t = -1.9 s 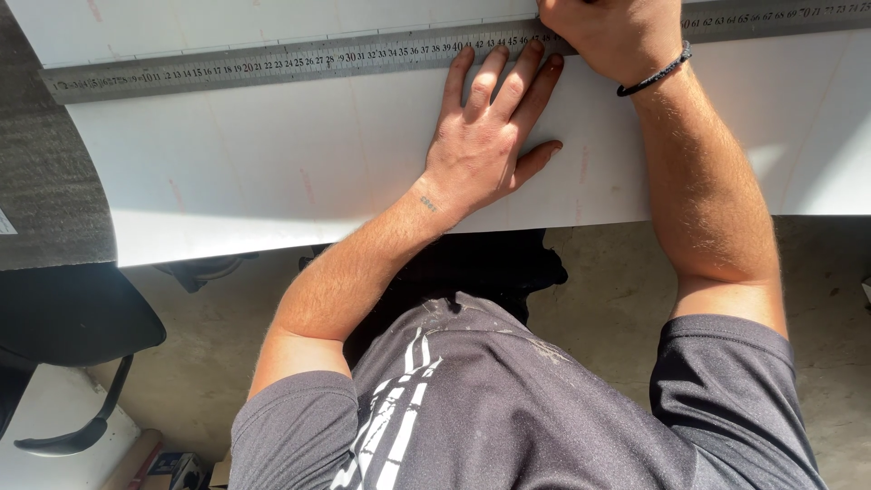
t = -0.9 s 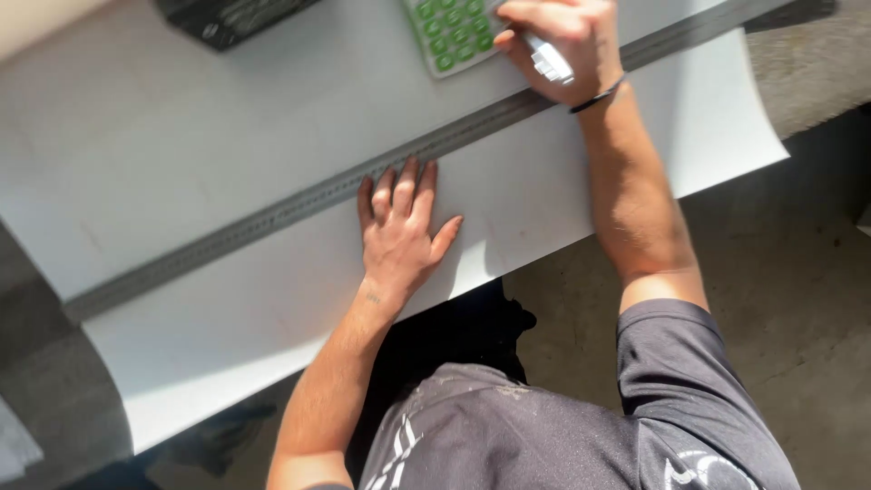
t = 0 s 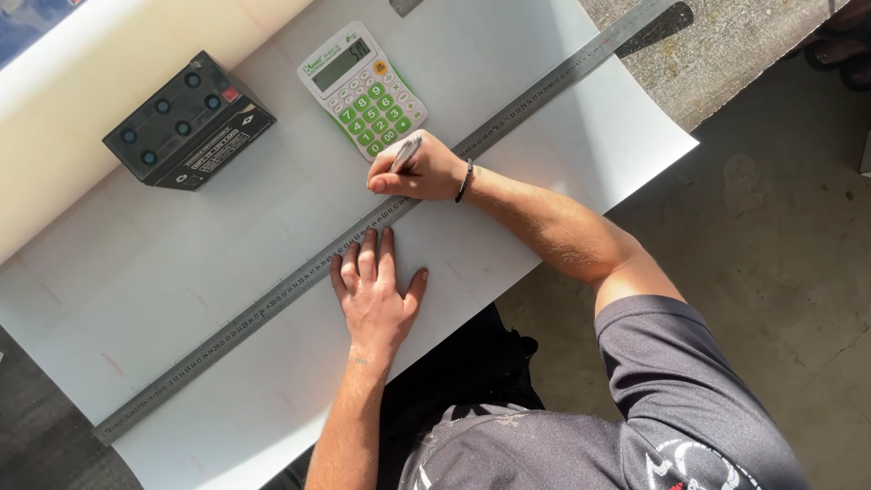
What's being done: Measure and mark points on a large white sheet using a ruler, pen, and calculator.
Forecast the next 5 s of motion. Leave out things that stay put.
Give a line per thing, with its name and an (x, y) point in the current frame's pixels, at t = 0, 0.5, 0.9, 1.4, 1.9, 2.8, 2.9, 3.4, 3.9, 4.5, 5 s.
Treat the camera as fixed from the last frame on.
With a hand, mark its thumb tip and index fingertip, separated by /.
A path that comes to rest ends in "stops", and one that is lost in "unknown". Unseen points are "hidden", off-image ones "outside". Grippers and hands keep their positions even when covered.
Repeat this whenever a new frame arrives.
silver pen with red grip: (403, 158) (367, 166) (375, 162) (382, 157) (385, 152) (385, 155) (385, 155) (386, 156) (385, 158) stops
right hand: (373, 185)/(373, 187) (338, 195)/(343, 197) (339, 195)/(342, 188) (350, 184)/(359, 170) (357, 183)/(366, 171) (356, 188)/(367, 179) stops

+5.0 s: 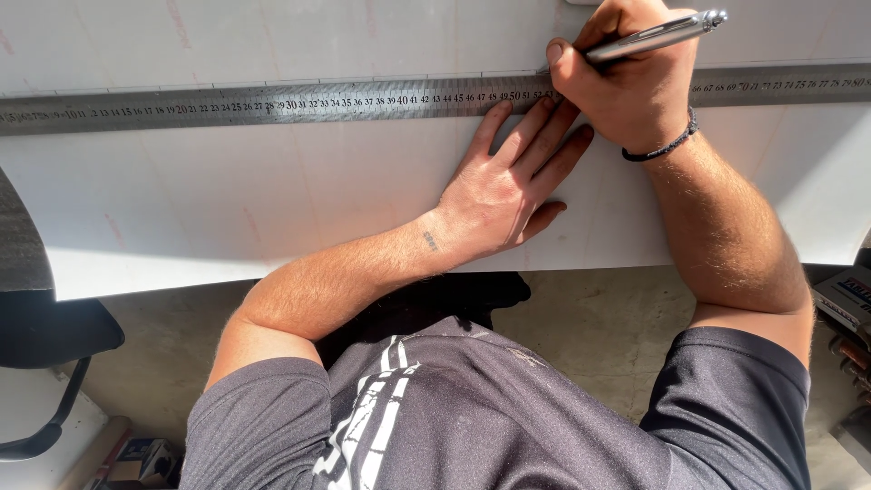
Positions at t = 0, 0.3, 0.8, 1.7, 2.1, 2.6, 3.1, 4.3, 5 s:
silver pen with red grip: (641, 41) (641, 41) (667, 38) (688, 44) (708, 50) (687, 26) (668, 26) (666, 38) (675, 38)
right hand: (561, 51)/(589, 51) (560, 52)/(587, 52) (573, 37)/(610, 27) (652, 10)/outside (617, 66)/(624, 32) (580, 50)/(598, 40) (589, 44)/(608, 41) (585, 57)/(605, 50) (590, 55)/(609, 47)

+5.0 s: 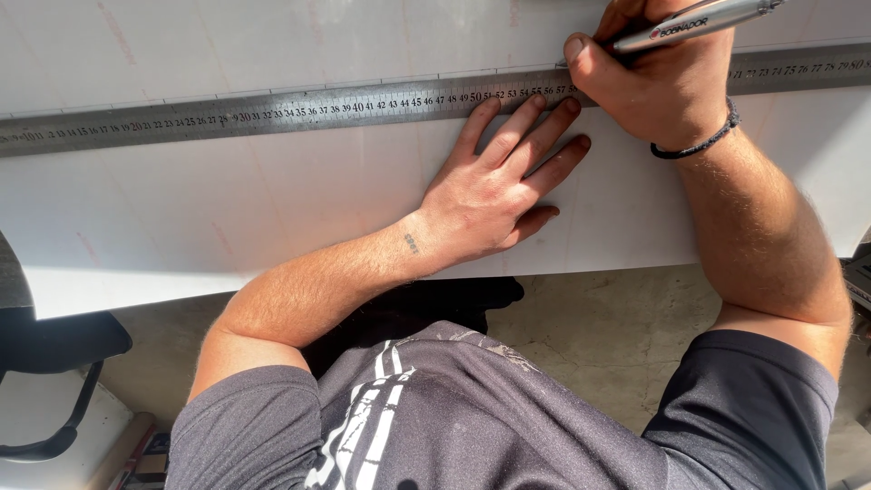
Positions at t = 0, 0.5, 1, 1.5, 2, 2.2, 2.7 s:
silver pen with red grip: (675, 27) (736, 68) (753, 58) (712, 36) (687, 29) (695, 32) (694, 41)
left hand: (551, 213)/(582, 141) (552, 211)/(582, 142) (555, 211)/(588, 141) (585, 190)/(615, 136) (589, 203)/(623, 144) stops
right hand: (584, 47)/(604, 39) (646, 38)/outside (674, 43)/(638, 14) (619, 24)/(609, 11) (634, 36)/(649, 47) (637, 34)/(651, 52) (641, 41)/(652, 55)

